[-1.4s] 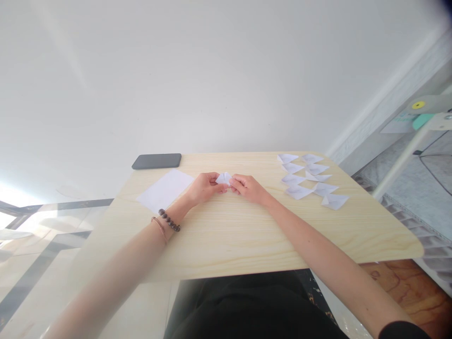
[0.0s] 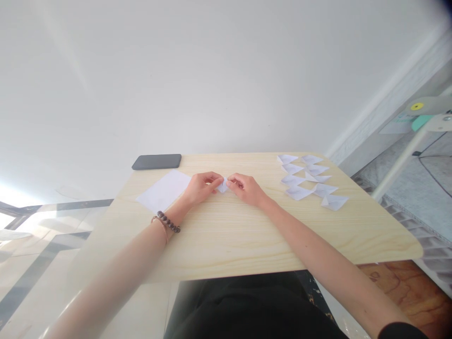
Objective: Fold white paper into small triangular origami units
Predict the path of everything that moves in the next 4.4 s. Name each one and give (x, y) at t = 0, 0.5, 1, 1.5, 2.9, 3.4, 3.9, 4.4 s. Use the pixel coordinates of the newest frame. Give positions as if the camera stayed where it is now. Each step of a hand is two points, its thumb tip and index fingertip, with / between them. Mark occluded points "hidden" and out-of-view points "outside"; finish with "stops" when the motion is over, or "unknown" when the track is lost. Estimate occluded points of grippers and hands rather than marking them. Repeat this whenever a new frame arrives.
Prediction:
folded white paper boat: (223, 186) (226, 185) (225, 171) (226, 176) (230, 178) (227, 178) stops
left hand: (225, 180)/(226, 183) (227, 181)/(228, 182) (211, 167)/(214, 169) (223, 184)/(224, 180) (223, 182)/(226, 176) (223, 183)/(227, 179) (225, 183)/(228, 181) (220, 177)/(222, 177)
right hand: (230, 184)/(231, 188) (231, 181)/(229, 184) (242, 168)/(238, 171) (237, 175)/(235, 175) (233, 177)/(234, 174) (233, 182)/(228, 179) (231, 182)/(228, 182) (232, 178)/(234, 180)

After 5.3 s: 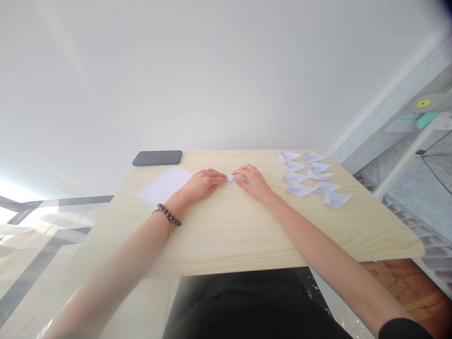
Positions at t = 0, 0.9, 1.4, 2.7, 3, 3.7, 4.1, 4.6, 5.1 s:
left hand: (218, 184)/(230, 182) (222, 181)/(225, 180) (224, 181)/(225, 181) (220, 180)/(221, 174) (225, 179)/(225, 180) (227, 181)/(226, 182) (223, 183)/(228, 183) (224, 187)/(224, 183) (220, 180)/(221, 177)
right hand: (237, 179)/(232, 176) (235, 183)/(228, 177) (230, 183)/(226, 181) (236, 180)/(232, 179) (235, 179)/(230, 181) (231, 181)/(229, 184) (232, 180)/(230, 183) (232, 187)/(231, 183) (236, 181)/(232, 177)

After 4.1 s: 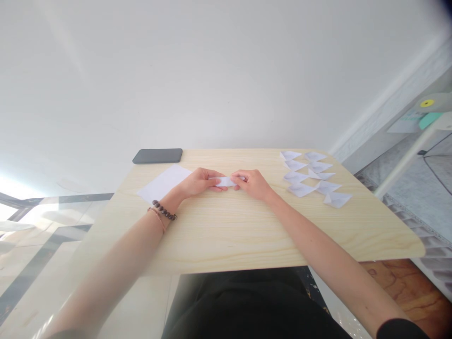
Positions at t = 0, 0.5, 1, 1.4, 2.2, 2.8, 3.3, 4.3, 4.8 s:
left hand: (224, 182)/(228, 181) (224, 186)/(225, 181) (220, 179)/(222, 176) (218, 178)/(221, 180) (225, 186)/(227, 181) (226, 187)/(226, 182) (228, 190)/(228, 182) (218, 178)/(222, 174) (218, 178)/(219, 180)
right hand: (233, 179)/(230, 182) (233, 186)/(232, 182) (236, 180)/(232, 176) (241, 181)/(231, 178) (232, 186)/(228, 182) (233, 187)/(231, 183) (232, 190)/(230, 184) (239, 177)/(234, 176) (237, 178)/(235, 181)

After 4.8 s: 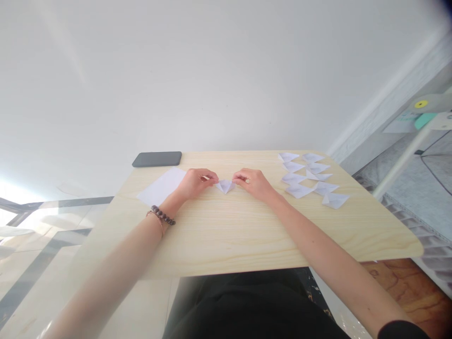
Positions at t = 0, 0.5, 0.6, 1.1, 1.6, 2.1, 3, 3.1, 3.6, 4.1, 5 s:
folded white paper boat: (225, 186) (224, 184) (224, 184) (225, 185) (226, 186) (226, 184) (225, 182) (225, 182) (226, 183) (264, 186) (303, 201)
left hand: (217, 180)/(218, 182) (217, 187)/(215, 182) (217, 188)/(215, 183) (218, 185)/(216, 183) (217, 184)/(217, 183) (217, 185)/(217, 183) (217, 181)/(215, 180) (216, 180)/(215, 180) (218, 180)/(216, 181) (233, 189)/(235, 185) (234, 193)/(238, 187)
right hand: (235, 180)/(233, 183) (237, 186)/(235, 180) (237, 185)/(235, 181) (237, 182)/(233, 183) (236, 183)/(232, 182) (235, 181)/(233, 184) (239, 179)/(237, 182) (239, 179)/(238, 182) (239, 178)/(237, 180) (280, 180)/(276, 184) (297, 192)/(294, 192)

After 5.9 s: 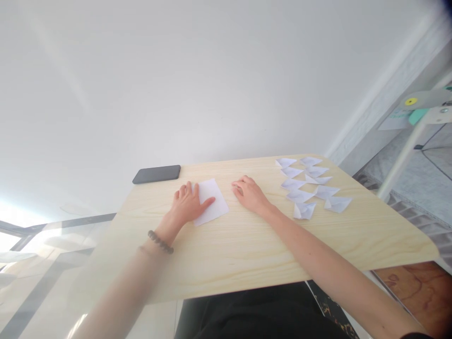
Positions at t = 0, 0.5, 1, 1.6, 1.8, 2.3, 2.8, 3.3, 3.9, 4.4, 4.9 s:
white rectangular paper sheet: (201, 203) (216, 191) (220, 186) (224, 186) (224, 186) (223, 185) (225, 189) (224, 176) (225, 184) (224, 184) (223, 188)
left hand: (215, 198)/(201, 185) (218, 190)/(216, 174) (217, 182)/(208, 171) (217, 185)/(220, 184) (217, 184)/(221, 185) (216, 185)/(219, 183) (216, 185)/(221, 182) (217, 173)/(216, 173) (212, 176)/(217, 172) (220, 181)/(218, 175) (218, 177)/(219, 177)
right hand: (235, 189)/(231, 186) (227, 189)/(228, 187) (232, 188)/(233, 186) (235, 186)/(228, 186) (235, 186)/(228, 184) (236, 185)/(233, 185) (236, 190)/(229, 188) (231, 176)/(228, 172) (239, 177)/(230, 174) (238, 171)/(229, 170) (231, 176)/(228, 178)

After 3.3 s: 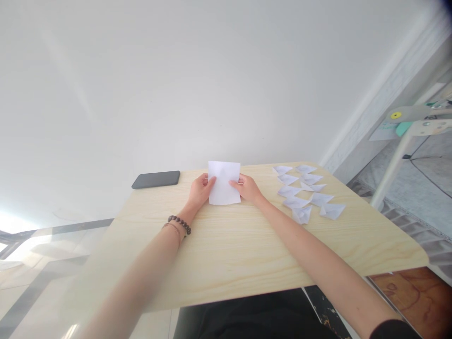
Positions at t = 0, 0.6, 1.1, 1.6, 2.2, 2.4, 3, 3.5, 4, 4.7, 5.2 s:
white rectangular paper sheet: (224, 183) (225, 191) (224, 191) (223, 194) (223, 194) (223, 194) (223, 199) (221, 198) (223, 199) (230, 194) (223, 202)
left hand: (217, 180)/(216, 179) (212, 182)/(217, 178) (220, 187)/(217, 181) (218, 183)/(219, 183) (219, 184)/(219, 184) (220, 185)/(219, 183) (223, 188)/(223, 190) (220, 186)/(220, 188) (224, 187)/(223, 189) (213, 191)/(215, 191) (222, 190)/(222, 193)
right hand: (230, 182)/(228, 179) (238, 184)/(229, 181) (237, 178)/(228, 177) (230, 182)/(228, 184) (230, 183)/(227, 185) (230, 184)/(227, 185) (227, 187)/(225, 189) (231, 186)/(230, 189) (226, 186)/(224, 190) (234, 183)/(232, 187) (226, 188)/(223, 193)

